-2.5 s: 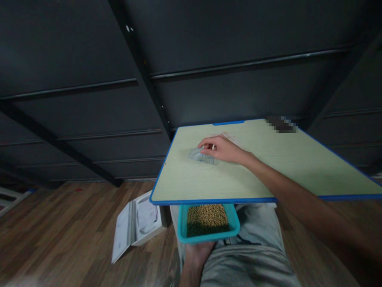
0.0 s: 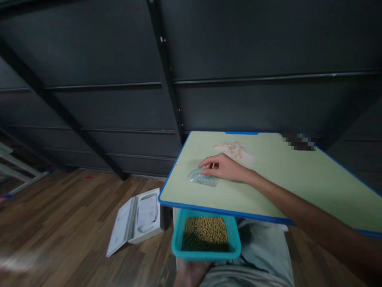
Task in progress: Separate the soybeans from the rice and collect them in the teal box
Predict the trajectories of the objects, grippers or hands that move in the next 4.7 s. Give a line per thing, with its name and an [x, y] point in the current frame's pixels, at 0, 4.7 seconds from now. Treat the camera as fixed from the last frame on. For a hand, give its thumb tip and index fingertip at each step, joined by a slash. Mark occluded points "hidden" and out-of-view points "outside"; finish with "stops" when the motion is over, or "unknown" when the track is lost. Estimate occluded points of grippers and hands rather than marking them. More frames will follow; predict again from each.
clear plastic protractor: [202, 178] [229, 150]
right hand: [200, 173]/[198, 170] [231, 144]/[227, 145]

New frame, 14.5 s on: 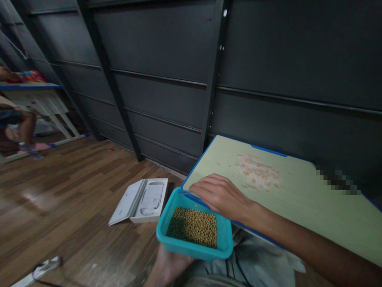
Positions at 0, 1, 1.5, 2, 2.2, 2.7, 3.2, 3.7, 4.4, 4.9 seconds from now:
teal plastic box: hidden [206, 230] [208, 221] [223, 242] [234, 244] [234, 245] [235, 247] [239, 253] [237, 249] [241, 251]
clear plastic protractor: hidden hidden [223, 170] [238, 192] [234, 198] [235, 199] [223, 159] [227, 178] [254, 175] [249, 179]
right hand: [198, 195]/[189, 193] [210, 201]/[202, 200] [227, 172]/[220, 168] [244, 191]/[237, 190] [240, 197]/[231, 193] [238, 196]/[231, 193] [228, 159]/[223, 158] [239, 178]/[225, 177] [259, 172]/[250, 163] [253, 175]/[245, 169]

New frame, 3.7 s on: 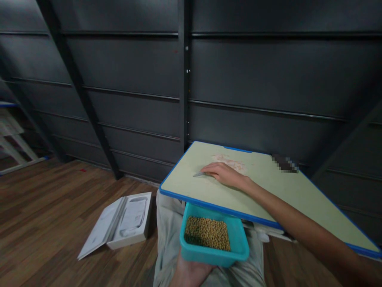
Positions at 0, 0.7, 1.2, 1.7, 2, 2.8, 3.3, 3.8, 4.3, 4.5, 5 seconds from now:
clear plastic protractor: [201, 175] [222, 168] [219, 173] [219, 176] [218, 178] [219, 184] [220, 187] [221, 190] [220, 193] [220, 195] [220, 197]
left hand: [201, 231]/[206, 220] [203, 233]/[209, 222] [204, 230]/[210, 227] [204, 232]/[209, 224] [201, 230]/[209, 219] [199, 233]/[205, 222] [200, 233]/[206, 222] [199, 233]/[204, 222] [200, 229]/[203, 226] stops
right hand: [211, 174]/[199, 175] [225, 166]/[217, 159] [221, 169]/[215, 166] [221, 170]/[214, 168] [221, 172]/[214, 170] [219, 180]/[214, 178] [219, 182]/[216, 181] [218, 185]/[216, 183] [218, 189]/[215, 187] [218, 192]/[215, 187] [219, 193]/[215, 189]

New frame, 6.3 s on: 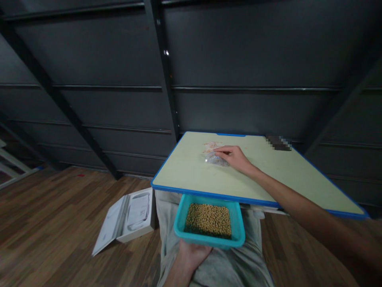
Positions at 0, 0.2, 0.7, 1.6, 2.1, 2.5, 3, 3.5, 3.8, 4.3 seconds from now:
clear plastic protractor: [215, 159] [216, 157] [219, 155] [216, 160] [215, 162] [215, 163] [213, 165] [212, 166] [212, 168] [211, 170]
right hand: [216, 154]/[212, 153] [217, 153]/[214, 152] [220, 151]/[216, 150] [217, 155]/[214, 154] [216, 156]/[212, 157] [214, 158]/[210, 158] [213, 159]/[209, 159] [212, 161]/[208, 161] stops

